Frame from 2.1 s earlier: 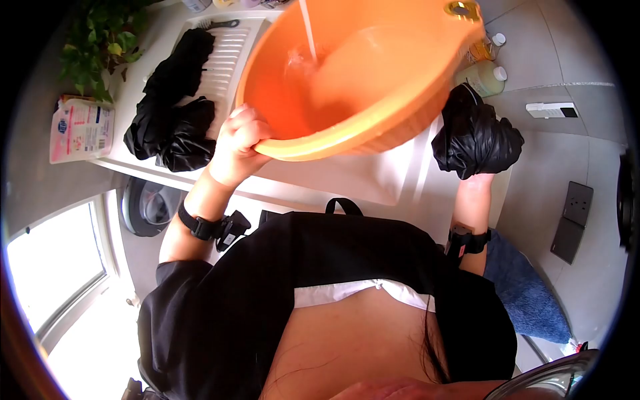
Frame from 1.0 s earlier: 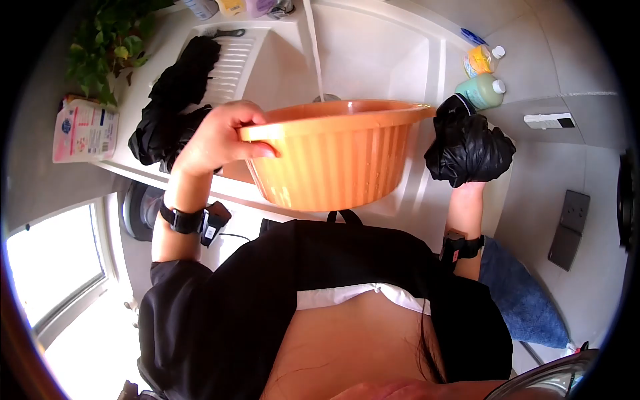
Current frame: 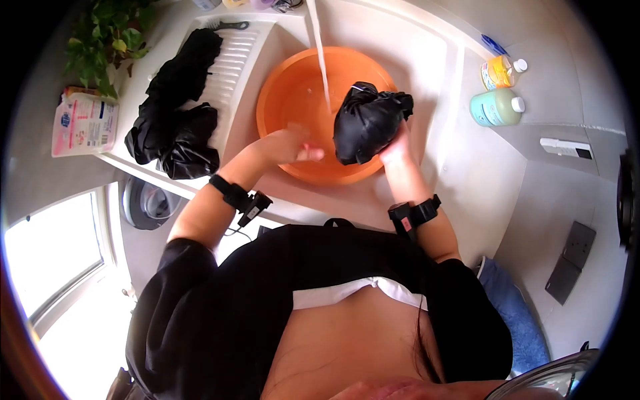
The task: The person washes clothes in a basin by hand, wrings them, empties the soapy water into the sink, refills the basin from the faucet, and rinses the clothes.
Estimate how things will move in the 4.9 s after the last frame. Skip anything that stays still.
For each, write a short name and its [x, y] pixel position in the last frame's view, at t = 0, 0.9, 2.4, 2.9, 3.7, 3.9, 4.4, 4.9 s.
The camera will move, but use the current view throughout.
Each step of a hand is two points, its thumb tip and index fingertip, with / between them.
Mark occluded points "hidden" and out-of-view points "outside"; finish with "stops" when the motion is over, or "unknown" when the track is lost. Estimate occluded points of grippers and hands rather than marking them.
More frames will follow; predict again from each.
black garment with white trim: [368, 122] [327, 125] [332, 124] [330, 123] [331, 125] [331, 133] [337, 128] [334, 133]
left hand: [317, 156]/[319, 144] [310, 128]/[314, 111] [316, 81]/[320, 77] [322, 101]/[318, 74] [329, 103]/[326, 82] [330, 110]/[323, 102] [320, 99]/[318, 95] [334, 115]/[328, 104]
right hand: [396, 107]/[379, 99] [355, 107]/[349, 107] [359, 118]/[356, 105] [357, 122]/[354, 107] [355, 123]/[353, 108] [354, 124]/[351, 110] [371, 112]/[366, 104] [365, 114]/[360, 105]

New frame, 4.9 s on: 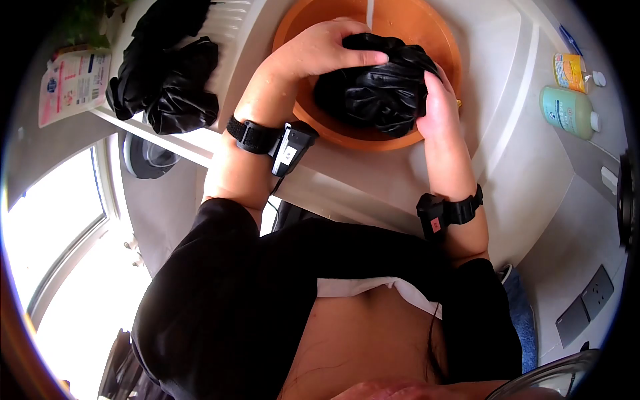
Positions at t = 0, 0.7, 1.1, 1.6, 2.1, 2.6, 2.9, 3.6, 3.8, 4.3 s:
black garment with white trim: [375, 86] [368, 107] [363, 96] [347, 78] [372, 88] [366, 94] stops
left hand: [381, 62]/[372, 46] [380, 108]/[384, 81] [372, 87]/[374, 69] [349, 64]/[361, 39] [356, 93]/[363, 59] [360, 57]/[363, 52] [360, 61]/[367, 57] [364, 61]/[368, 58] [364, 63]/[369, 59] [363, 70]/[372, 66]
right hand: [421, 69]/[414, 55] [384, 86]/[383, 73] [377, 82]/[390, 61] [390, 97]/[408, 57] [439, 88]/[434, 70] [418, 83]/[434, 75] [407, 83]/[417, 69] [412, 88]/[415, 83] [414, 88]/[416, 83] [416, 87]/[421, 76]

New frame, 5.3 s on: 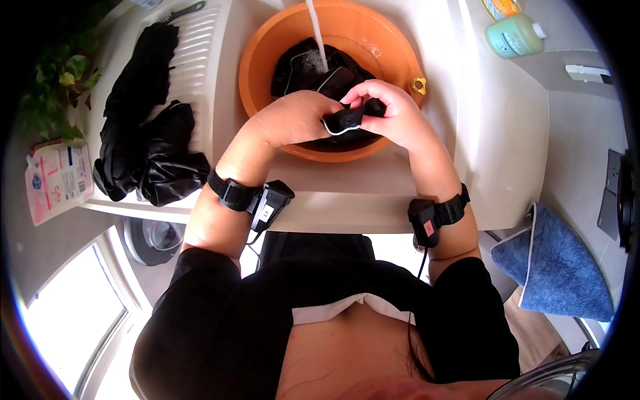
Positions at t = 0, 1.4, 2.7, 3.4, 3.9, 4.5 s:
left hand: [337, 129]/[336, 122] [337, 134]/[329, 127] [337, 137]/[331, 130] [317, 72]/[324, 60] [323, 63]/[326, 57] [293, 45]/[310, 47]
right hand: [357, 121]/[350, 104] [353, 123]/[349, 111] [353, 122]/[348, 111] [356, 110]/[360, 67] [378, 77]/[378, 73] [370, 80]/[373, 71]

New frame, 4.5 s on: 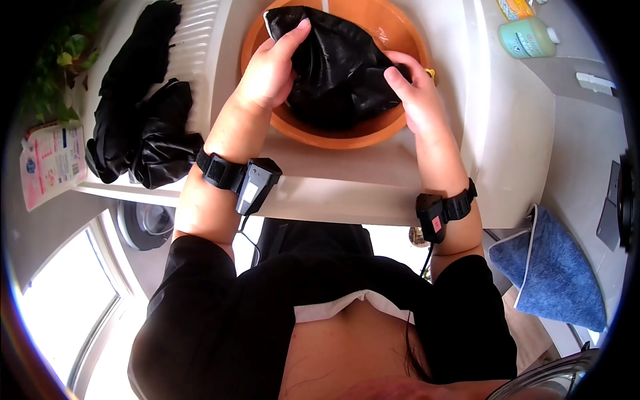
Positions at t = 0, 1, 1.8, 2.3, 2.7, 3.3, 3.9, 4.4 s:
left hand: [302, 23]/[319, 27] [303, 30]/[319, 32] [305, 29]/[326, 34] [305, 28]/[328, 35] [298, 29]/[318, 29] [337, 73]/[343, 51] [336, 74]/[341, 51] [327, 66]/[330, 41]
right hand: [381, 64]/[384, 56] [420, 52]/[411, 48] [423, 53]/[414, 47] [422, 53]/[412, 47] [421, 53]/[411, 47] [417, 53]/[408, 49] stops

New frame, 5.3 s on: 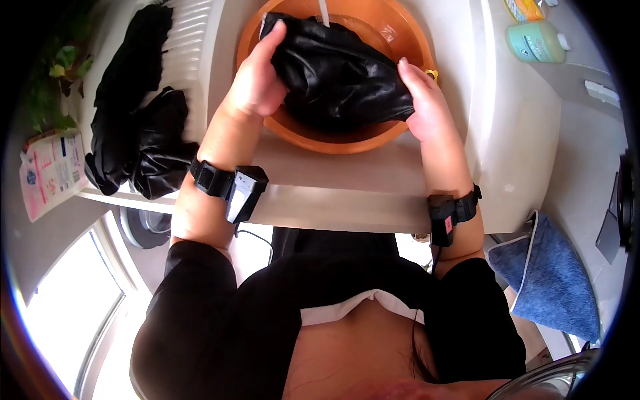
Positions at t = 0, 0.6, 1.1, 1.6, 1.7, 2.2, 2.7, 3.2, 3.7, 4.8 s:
black garment with white trim: [338, 73] [340, 77] [348, 75] [346, 73] [348, 73] [344, 66] [329, 69] [397, 26] [360, 46] [337, 69]
left hand: [278, 21]/[313, 27] [338, 88]/[332, 97] [320, 69]/[313, 55] outside outside [295, 64]/[295, 53] [322, 91]/[332, 69] [350, 100]/[368, 70] [308, 36]/[298, 9] [328, 53]/[322, 14]
right hand: [402, 60]/[386, 65] [362, 123]/[366, 130] [368, 113]/[366, 107] [361, 104]/[361, 98] [360, 102]/[360, 95] [367, 97]/[368, 93] [350, 106]/[354, 89] outside [435, 24]/[447, 12] [350, 37]/[364, 33]

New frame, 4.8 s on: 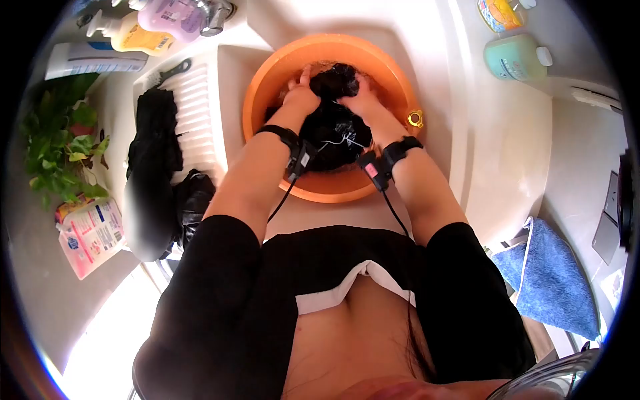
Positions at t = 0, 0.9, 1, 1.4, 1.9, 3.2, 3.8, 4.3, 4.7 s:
black garment with white trim: [332, 118] [331, 124] [331, 123] [331, 123] [331, 124] [330, 120] [336, 109] [327, 104] [330, 101]
left hand: [322, 103]/[308, 64] [321, 90]/[300, 59] [332, 103]/[321, 63] [329, 119]/[338, 78] [323, 114]/[321, 77] [298, 59]/[305, 63] [293, 90]/[272, 76] [330, 136]/[336, 80] [320, 116]/[327, 74]
right hand: [337, 88]/[351, 77] [355, 96]/[369, 72] [355, 100]/[367, 68] [346, 106]/[343, 81] [342, 106]/[346, 81] [333, 106]/[343, 75] [370, 107]/[374, 80] [348, 132]/[361, 81] [355, 115]/[350, 77]

